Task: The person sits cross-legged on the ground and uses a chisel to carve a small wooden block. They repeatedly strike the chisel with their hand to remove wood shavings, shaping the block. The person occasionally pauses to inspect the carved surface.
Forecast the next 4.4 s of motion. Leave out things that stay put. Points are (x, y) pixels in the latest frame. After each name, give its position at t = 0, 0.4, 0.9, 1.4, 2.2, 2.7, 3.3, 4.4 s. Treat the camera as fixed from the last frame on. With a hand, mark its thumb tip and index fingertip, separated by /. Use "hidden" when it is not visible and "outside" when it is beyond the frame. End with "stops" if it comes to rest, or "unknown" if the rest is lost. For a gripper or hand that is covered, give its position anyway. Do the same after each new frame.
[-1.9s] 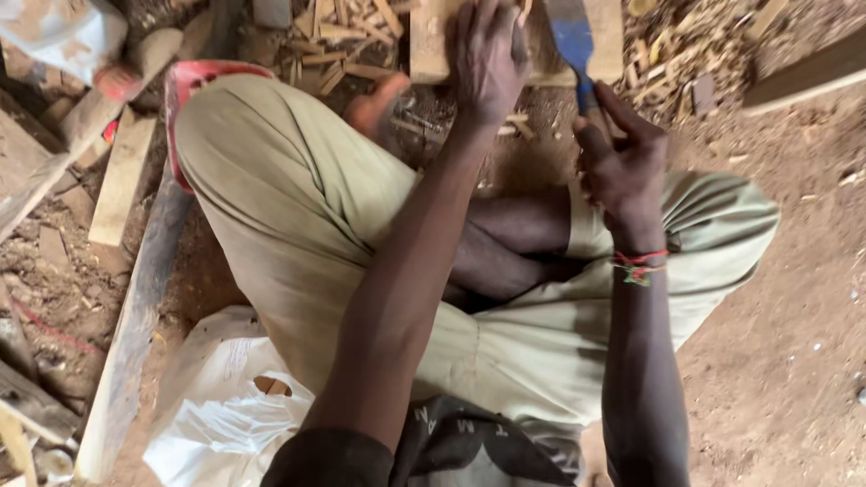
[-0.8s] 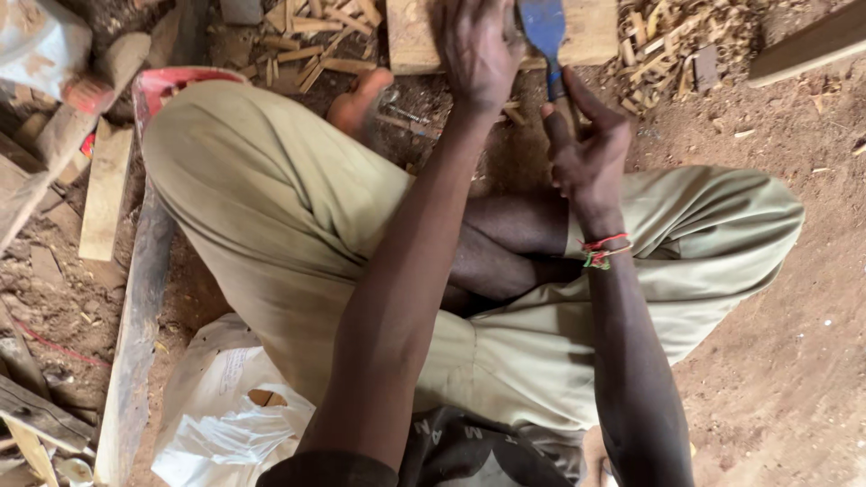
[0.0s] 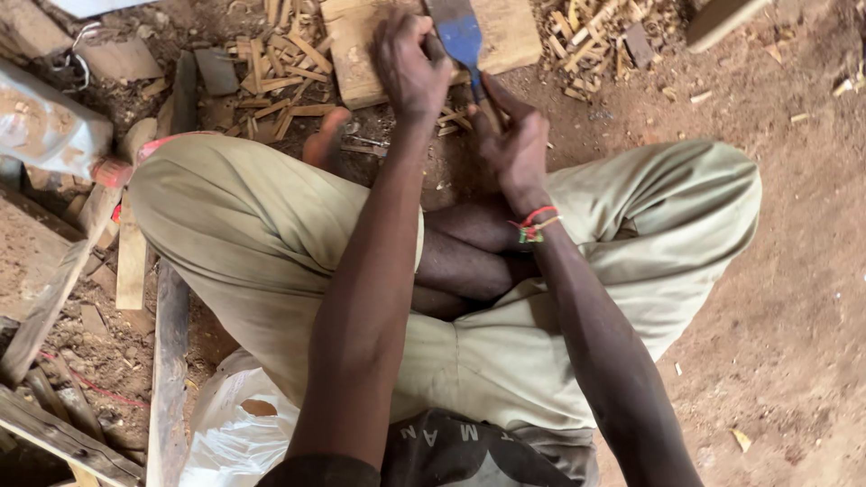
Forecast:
blue chisel with wooden handle: (475, 77) (500, 52) (487, 60) (467, 59) (463, 59) (520, 70) (472, 76) (488, 88)
left hand: (425, 36)/(429, 37) (458, 29)/(437, 13) (436, 10)/(427, 4) (431, 20)/(429, 11) (436, 34)/(434, 30) (443, 29)/(440, 25) (460, 18)/(440, 10) (456, 34)/(445, 31)
right hand: (476, 107)/(487, 75) (504, 90)/(513, 54) (492, 111)/(502, 48) (471, 101)/(478, 50) (471, 82)/(476, 38) (518, 127)/(541, 78) (475, 109)/(485, 71) (495, 129)/(504, 88)

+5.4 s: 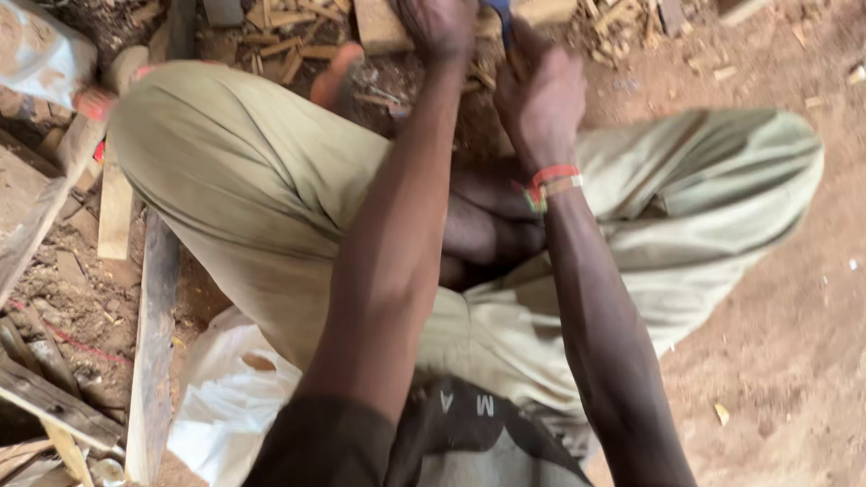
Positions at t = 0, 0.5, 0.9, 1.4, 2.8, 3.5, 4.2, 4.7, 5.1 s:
blue chisel with wooden handle: (506, 22) (570, 14) (517, 16) outside (519, 25) outside outside outside outside
right hand: (510, 76)/(528, 46) (561, 73)/(580, 22) (515, 57)/(533, 18) (517, 47)/(538, 2) (520, 68)/(535, 24) (540, 2)/outside (529, 38)/outside (507, 45)/(522, 6) (553, 20)/outside

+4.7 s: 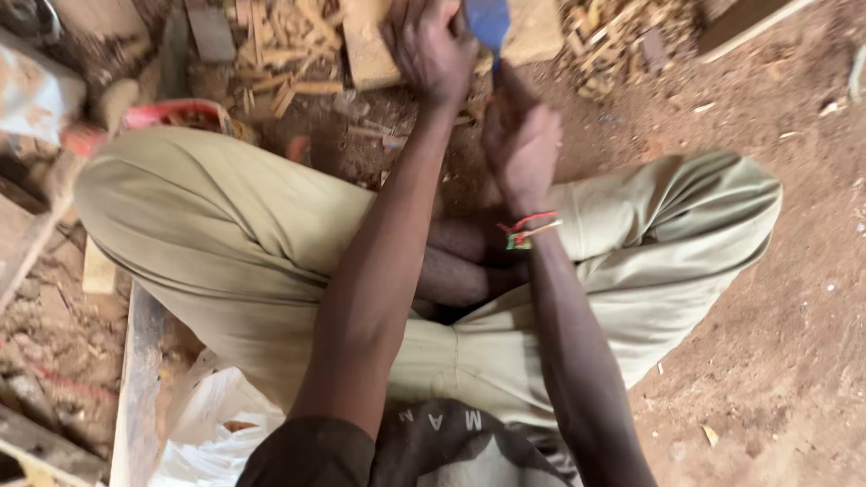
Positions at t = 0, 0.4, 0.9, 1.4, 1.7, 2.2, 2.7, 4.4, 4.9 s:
blue chisel with wooden handle: (497, 61) (533, 55) (506, 67) (483, 42) (554, 64) (516, 66) (502, 29) (502, 66) (487, 33)
small thin wooden stick: hidden (465, 11) (466, 4) outside outside hidden hidden hidden hidden
left hand: (455, 19)/(451, 20) (455, 28)/(453, 32) (465, 31)/(458, 29) (461, 23)/(451, 29) (456, 23)/(451, 12) (466, 13)/outside (463, 16)/(456, 1) (476, 19)/(456, 11) (475, 10)/(457, 8)
right hand: (494, 109)/(507, 74) (536, 91)/(546, 57) (510, 108)/(513, 71) (487, 93)/(492, 56) (557, 100)/(566, 63) (522, 101)/(529, 57) (507, 69)/(506, 25) (514, 102)/(518, 67) (500, 48)/(506, 4)

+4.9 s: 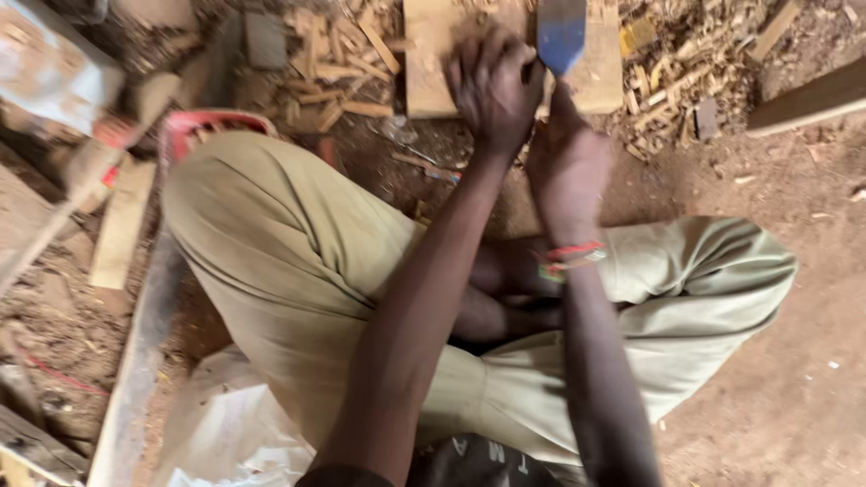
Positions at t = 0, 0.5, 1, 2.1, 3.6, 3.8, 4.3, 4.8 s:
blue chisel with wooden handle: (559, 77) (587, 130) (578, 112) (587, 107) (598, 129) (583, 137) stops
left hand: (543, 50)/(527, 46) (537, 53)/(524, 58) (545, 53)/(526, 43) (549, 63)/(522, 66) (518, 55)/(516, 51) (530, 78)/(520, 46) (525, 81)/(521, 43) (523, 63)/(515, 42)
right hand: (569, 93)/(583, 54) (587, 180)/(601, 136) (590, 149)/(584, 109) (584, 105)/(611, 66) (585, 177)/(611, 131) (570, 184)/(596, 138) stops

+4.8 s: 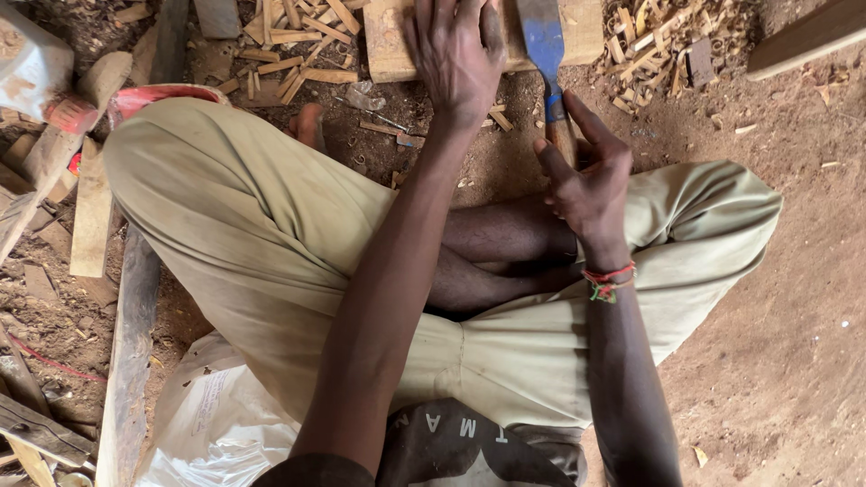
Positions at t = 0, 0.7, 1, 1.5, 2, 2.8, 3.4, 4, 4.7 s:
blue chisel with wooden handle: (552, 89) (540, 73) (526, 77) (515, 58) (600, 85) (591, 105) (563, 98) (568, 82) (578, 82)
left hand: (492, 9)/outside (483, 3)/outside (472, 21)/(475, 31) (473, 52)/(497, 69) outside outside outside outside outside
right hand: (538, 141)/(570, 89) (547, 125)/(552, 75) (526, 122)/(537, 72) (509, 108)/(532, 59) (575, 133)/(615, 81) (566, 166)/(603, 110) (546, 166)/(582, 103) (556, 149)/(586, 100) (564, 150)/(595, 98)

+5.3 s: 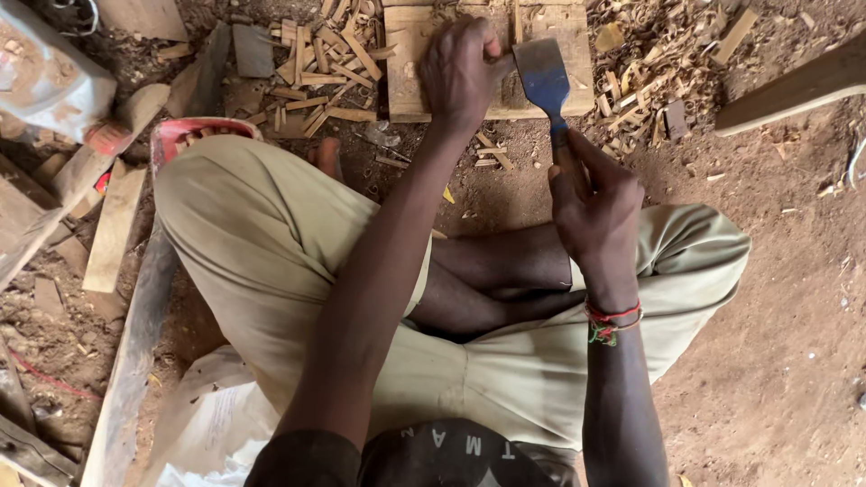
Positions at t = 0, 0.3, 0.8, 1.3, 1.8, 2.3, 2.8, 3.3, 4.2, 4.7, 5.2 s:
blue chisel with wooden handle: (558, 126) (546, 131) (544, 102) (547, 102) (537, 106) (549, 106) (540, 114) (534, 106) (538, 91) (536, 98) (543, 118)
left hand: (504, 47)/(485, 55) (501, 65)/(498, 59) (504, 55)/(502, 61) (504, 50)/(501, 58) (502, 47)/(495, 61) (501, 47)/(494, 65) (496, 51)/(494, 64) (508, 79)/(500, 88) (509, 45)/(497, 60) (512, 50)/(494, 68) unknown
right hand: (559, 169)/(571, 129) (547, 173)/(564, 134) (540, 148)/(556, 117) (550, 142)/(560, 106) (538, 138)/(548, 108) (554, 142)/(564, 111) (539, 149)/(556, 118) (534, 132)/(536, 98) (543, 129)/(549, 98) (537, 125)/(544, 97) (546, 147)/(555, 116)

